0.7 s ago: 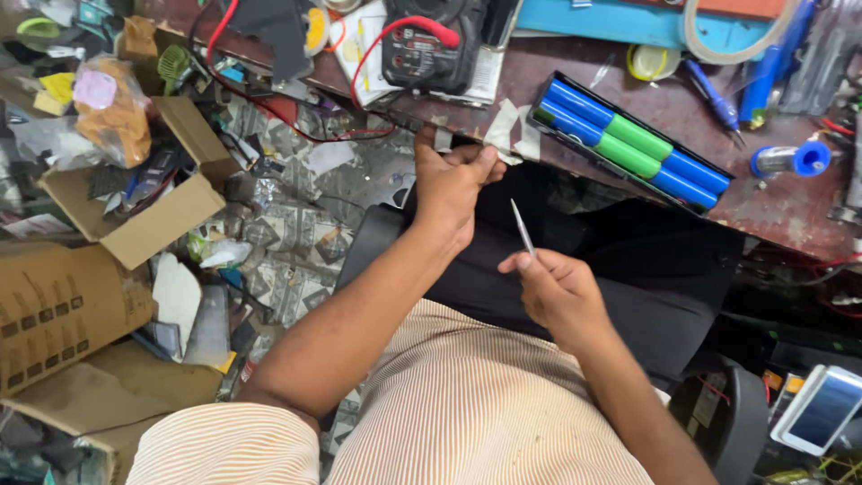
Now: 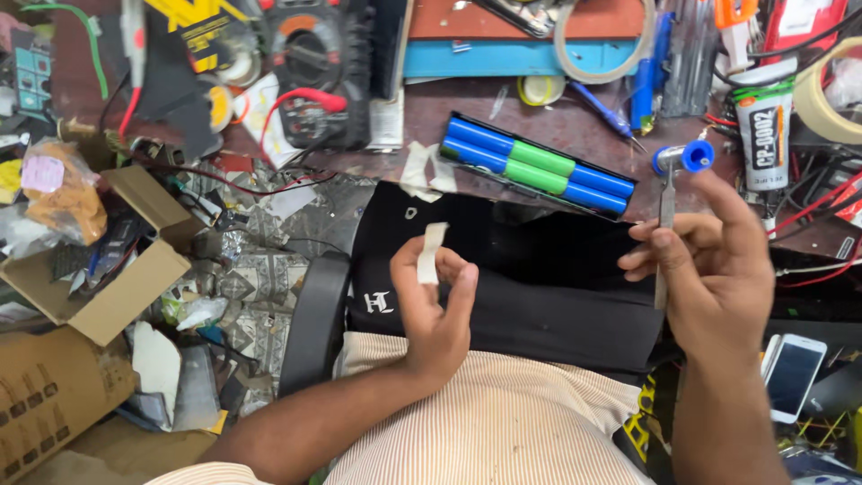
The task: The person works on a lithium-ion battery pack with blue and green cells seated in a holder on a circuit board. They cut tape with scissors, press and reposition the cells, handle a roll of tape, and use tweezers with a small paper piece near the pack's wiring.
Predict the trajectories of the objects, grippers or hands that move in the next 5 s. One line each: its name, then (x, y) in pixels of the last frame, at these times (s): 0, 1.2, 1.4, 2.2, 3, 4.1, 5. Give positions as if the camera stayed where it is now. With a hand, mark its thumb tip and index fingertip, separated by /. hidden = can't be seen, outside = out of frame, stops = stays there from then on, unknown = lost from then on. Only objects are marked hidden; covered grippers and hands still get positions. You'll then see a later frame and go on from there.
metal tweezers: (665, 240) (674, 250) (671, 246) (675, 241) (679, 234) (699, 202) (683, 228)
small strip of white masking tape: (430, 253) (582, 181) (584, 182) hidden (602, 215) (547, 194) (537, 238)
left hand: (473, 264)/(438, 231) (539, 195)/(567, 166) (542, 196)/(567, 168) unknown
right hand: (666, 239)/(674, 208) (614, 242)/(643, 235) (614, 237)/(640, 231) (624, 235)/(649, 230) (640, 231)/(671, 222) (670, 200)/(687, 197) (634, 233)/(682, 196)

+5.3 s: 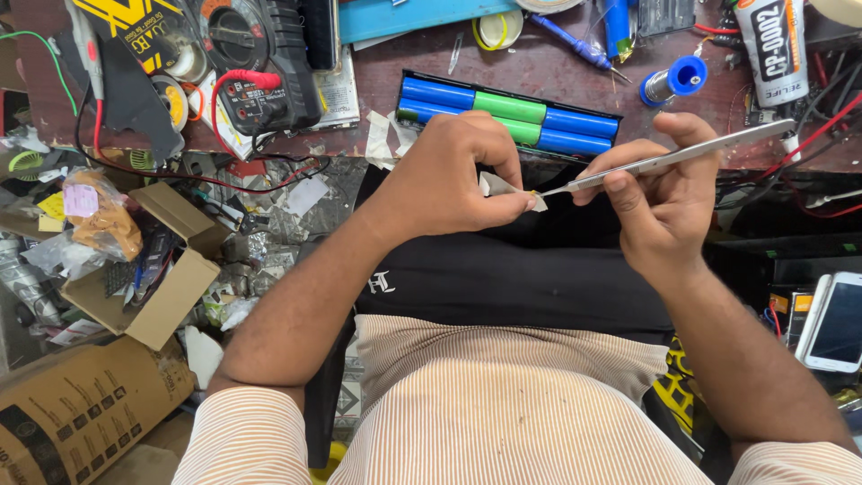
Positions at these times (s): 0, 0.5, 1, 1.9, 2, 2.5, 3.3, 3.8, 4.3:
metal tweezers: (669, 158) (728, 151) (741, 147) (521, 196) (523, 197) (611, 170) (644, 117) (644, 121) (638, 127)
small strip of white masking tape: (509, 190) (498, 186) (511, 175) (465, 201) (475, 199) (533, 186) (514, 150) stops
left hand: (525, 201)/(506, 192) (516, 198)/(488, 186) (528, 189)/(507, 177) (489, 206)/(491, 191) (501, 212)/(507, 194) (530, 182)/(539, 148) (499, 148)/(514, 128) (505, 149)/(519, 130) (508, 145)/(521, 128)
right hand: (614, 176)/(660, 126) (687, 147)/(724, 138) (714, 142)/(740, 142) (512, 222)/(510, 205) (523, 216)/(509, 204) (556, 187)/(597, 168) (629, 143)/(636, 93) (625, 144)/(628, 98) (614, 144)/(617, 105)

